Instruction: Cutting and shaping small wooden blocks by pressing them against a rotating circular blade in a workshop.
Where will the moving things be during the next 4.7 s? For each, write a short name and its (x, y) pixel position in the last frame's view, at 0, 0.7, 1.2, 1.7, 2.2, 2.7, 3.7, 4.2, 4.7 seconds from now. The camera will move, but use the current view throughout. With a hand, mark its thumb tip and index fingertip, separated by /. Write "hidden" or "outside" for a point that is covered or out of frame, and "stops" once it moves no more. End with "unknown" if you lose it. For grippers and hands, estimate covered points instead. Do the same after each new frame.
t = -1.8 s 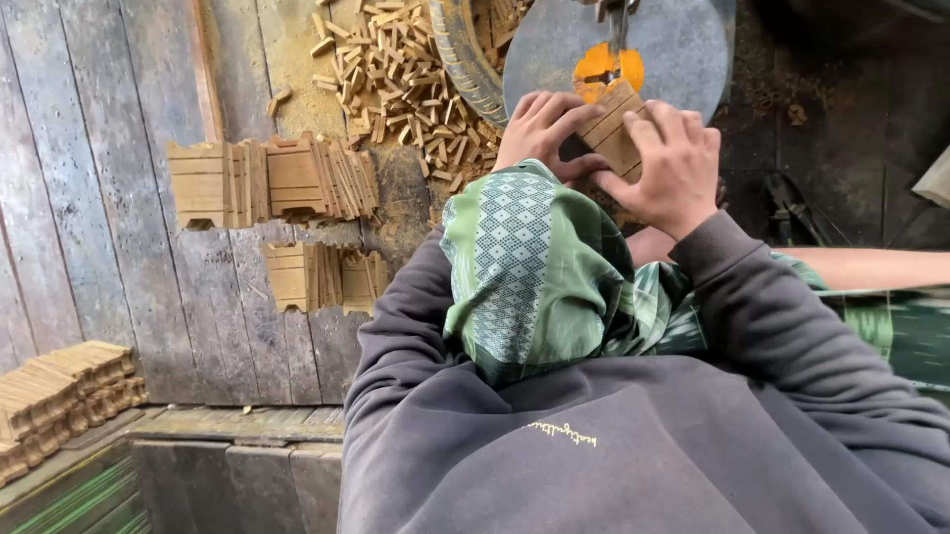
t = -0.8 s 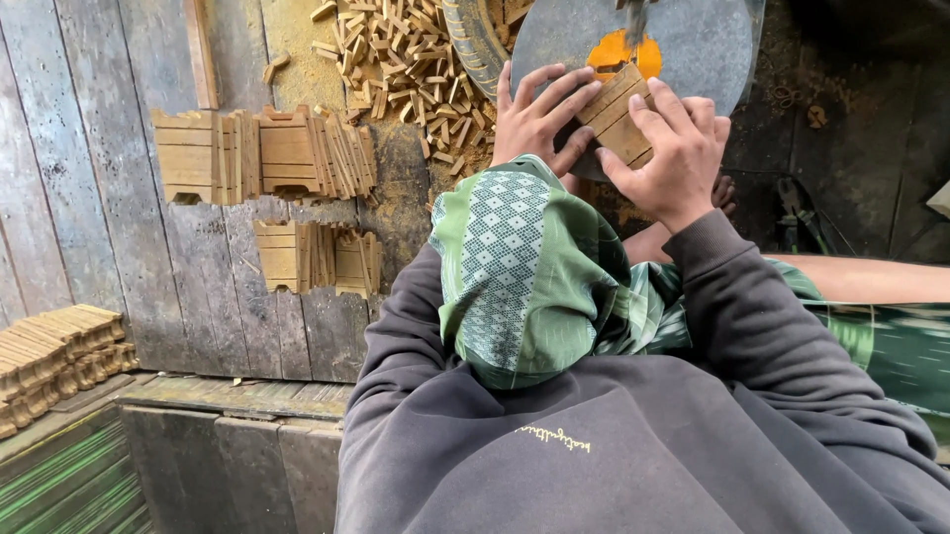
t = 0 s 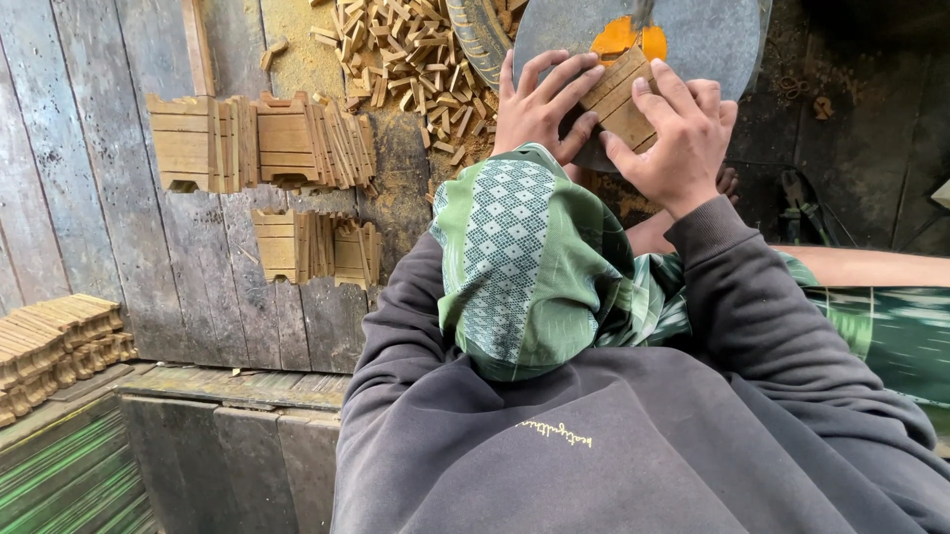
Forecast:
wide grooved wooden block: (623, 99) (627, 95) (628, 96) (639, 93) (648, 85) (659, 74) (658, 66) stops
left hand: (597, 114)/(602, 69) (600, 111)/(602, 67) (602, 113)/(602, 69) (595, 108)/(605, 76) (608, 116)/(619, 41) (626, 114)/(623, 30) (629, 106)/(621, 24) (627, 103)/(618, 23) (625, 97)/(614, 26)
right hand: (606, 134)/(637, 92) (606, 130)/(639, 89) (610, 132)/(640, 88) (628, 134)/(645, 83) (647, 124)/(647, 74) (631, 122)/(651, 61) (637, 103)/(656, 49) (634, 99)/(655, 42) (630, 97)/(653, 38)

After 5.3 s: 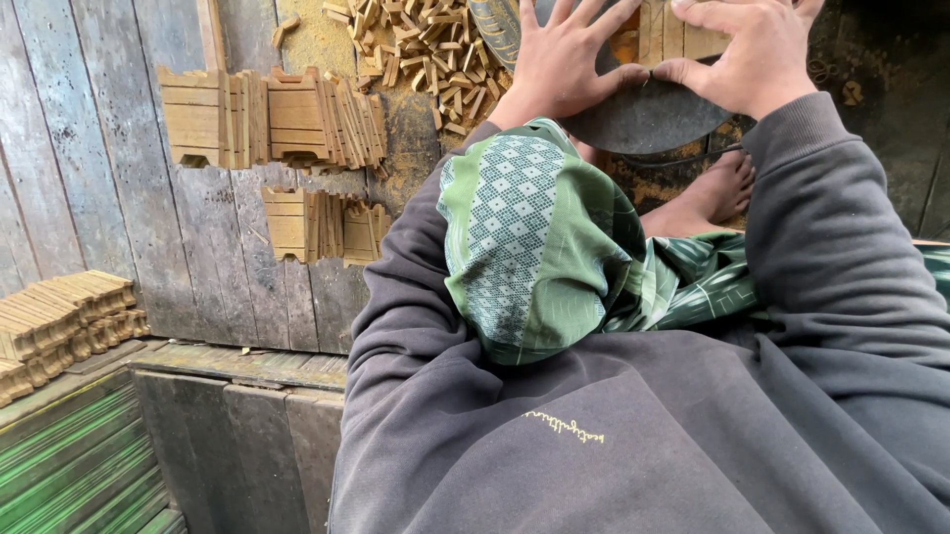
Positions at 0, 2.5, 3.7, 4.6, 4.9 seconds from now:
wide grooved wooden block: (680, 31) (674, 16) (642, 13) hidden hidden
small wooden offcut strip: hidden hidden hidden outside (518, 18)
left hand: (647, 70)/outside (651, 60)/outside (634, 31)/outside (588, 16)/(581, 14) (539, 0)/outside
right hand: (652, 67)/(679, 7) (670, 34)/(688, 7) unknown

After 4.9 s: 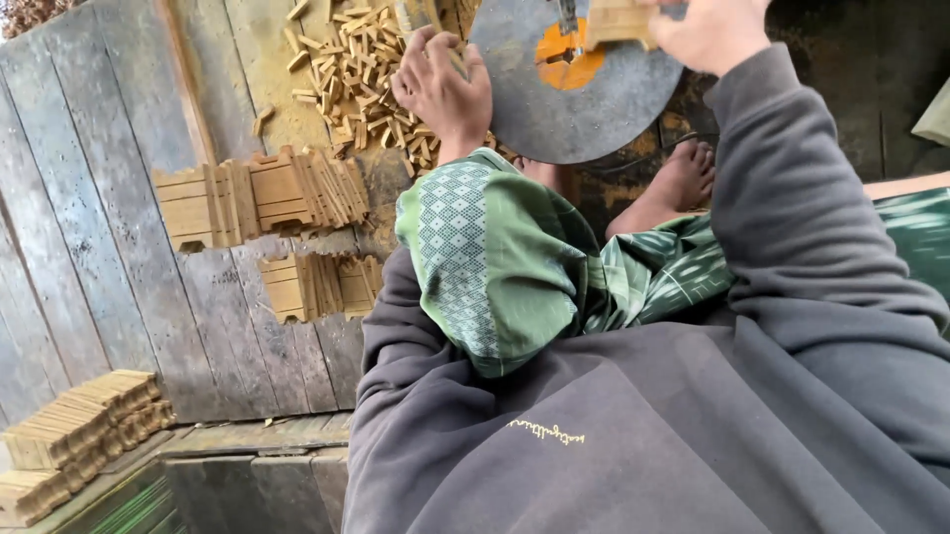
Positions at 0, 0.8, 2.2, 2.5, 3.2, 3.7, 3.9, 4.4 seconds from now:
wide grooved wooden block: hidden (591, 100) (579, 85) (577, 84) (576, 81) (587, 73) (591, 64) (592, 54)
left hand: (471, 44)/(460, 39) (561, 106)/(568, 66) (552, 107)/(555, 62) (551, 104)/(553, 61) (550, 101)/(552, 58) (556, 89)/(557, 62) (566, 91)/(556, 52) (577, 86)/(560, 31)

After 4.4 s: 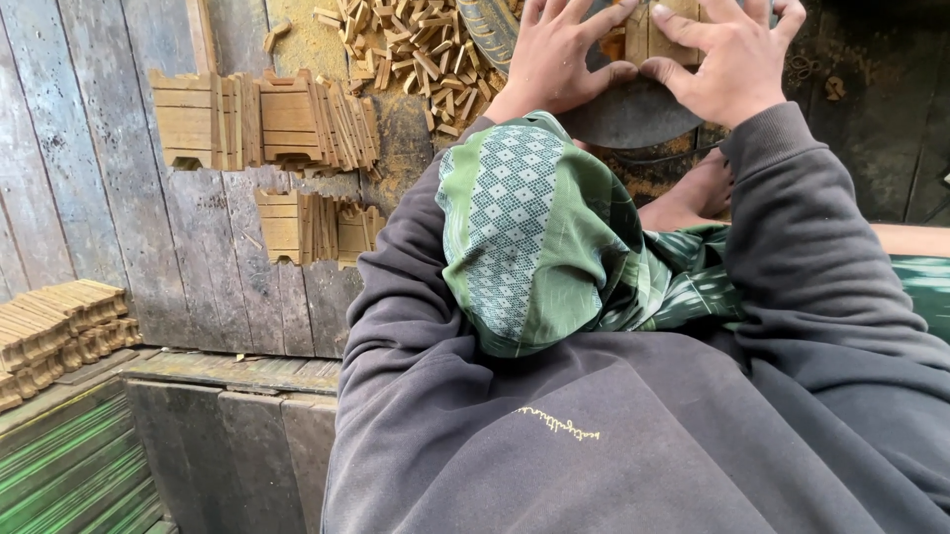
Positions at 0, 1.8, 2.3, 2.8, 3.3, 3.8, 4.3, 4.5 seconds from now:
wide grooved wooden block: (662, 33) (661, 22) (661, 20) (646, 15) (642, 8) (632, 7) outside outside
right hand: (645, 64)/(659, 19) (648, 43)/(661, 7) (650, 40)/(663, 4) (652, 27)/(660, 4) (657, 16)/(677, 6) unknown

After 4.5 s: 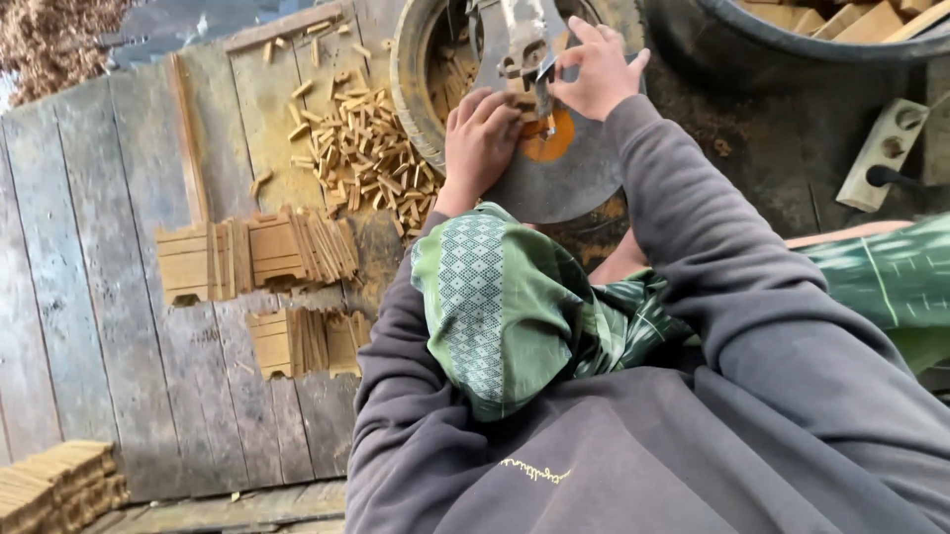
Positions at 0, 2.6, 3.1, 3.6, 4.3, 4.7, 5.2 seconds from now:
wide grooved wooden block: (531, 86) (280, 242) stops
left hand: (520, 120)/(515, 117) (292, 261)/(294, 279) (296, 255)/(305, 264) (341, 235)/(329, 248) (396, 214)/(391, 216) (427, 184)/(424, 181) (535, 165)/(526, 145)

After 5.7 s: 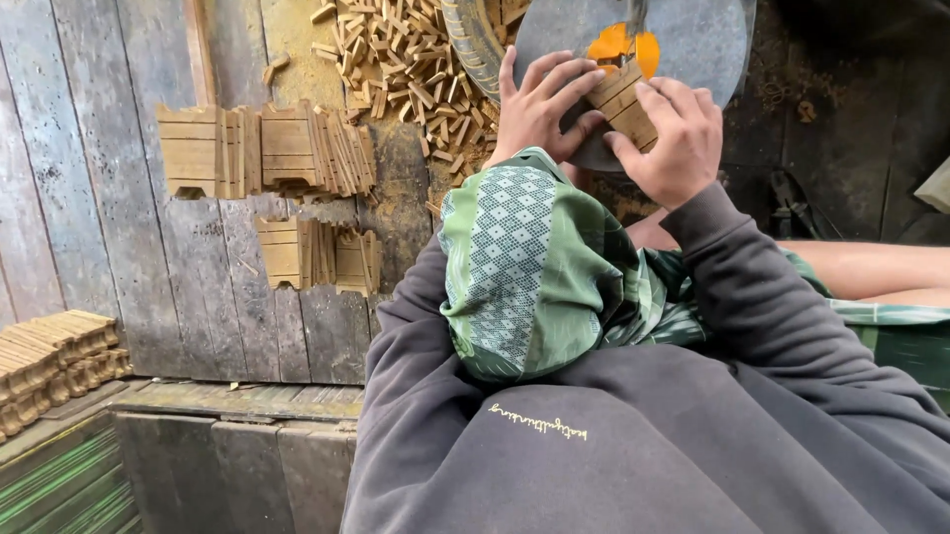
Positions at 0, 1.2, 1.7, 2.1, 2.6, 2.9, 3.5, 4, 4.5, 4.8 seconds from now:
narrow grooved wooden block: (626, 104) (618, 99) (618, 97) (622, 95) (637, 89) (646, 82) (650, 71) (651, 67) stops
left hand: (603, 112)/(603, 75) (600, 107)/(600, 74) (600, 105)/(599, 73) (602, 104)/(598, 73) (605, 107)/(606, 68) (619, 109)/(618, 48) (625, 108)/(614, 50) (627, 100)/(613, 47) (627, 94)/(612, 43) (626, 90)/(612, 39)
right hand: (611, 136)/(639, 88) (604, 128)/(627, 97) (604, 125)/(627, 95) (609, 124)/(630, 91) (632, 115)/(637, 83) (639, 110)/(640, 73) (629, 98)/(642, 65) (632, 91)/(642, 60) (634, 84)/(641, 52) (633, 83)/(642, 49)

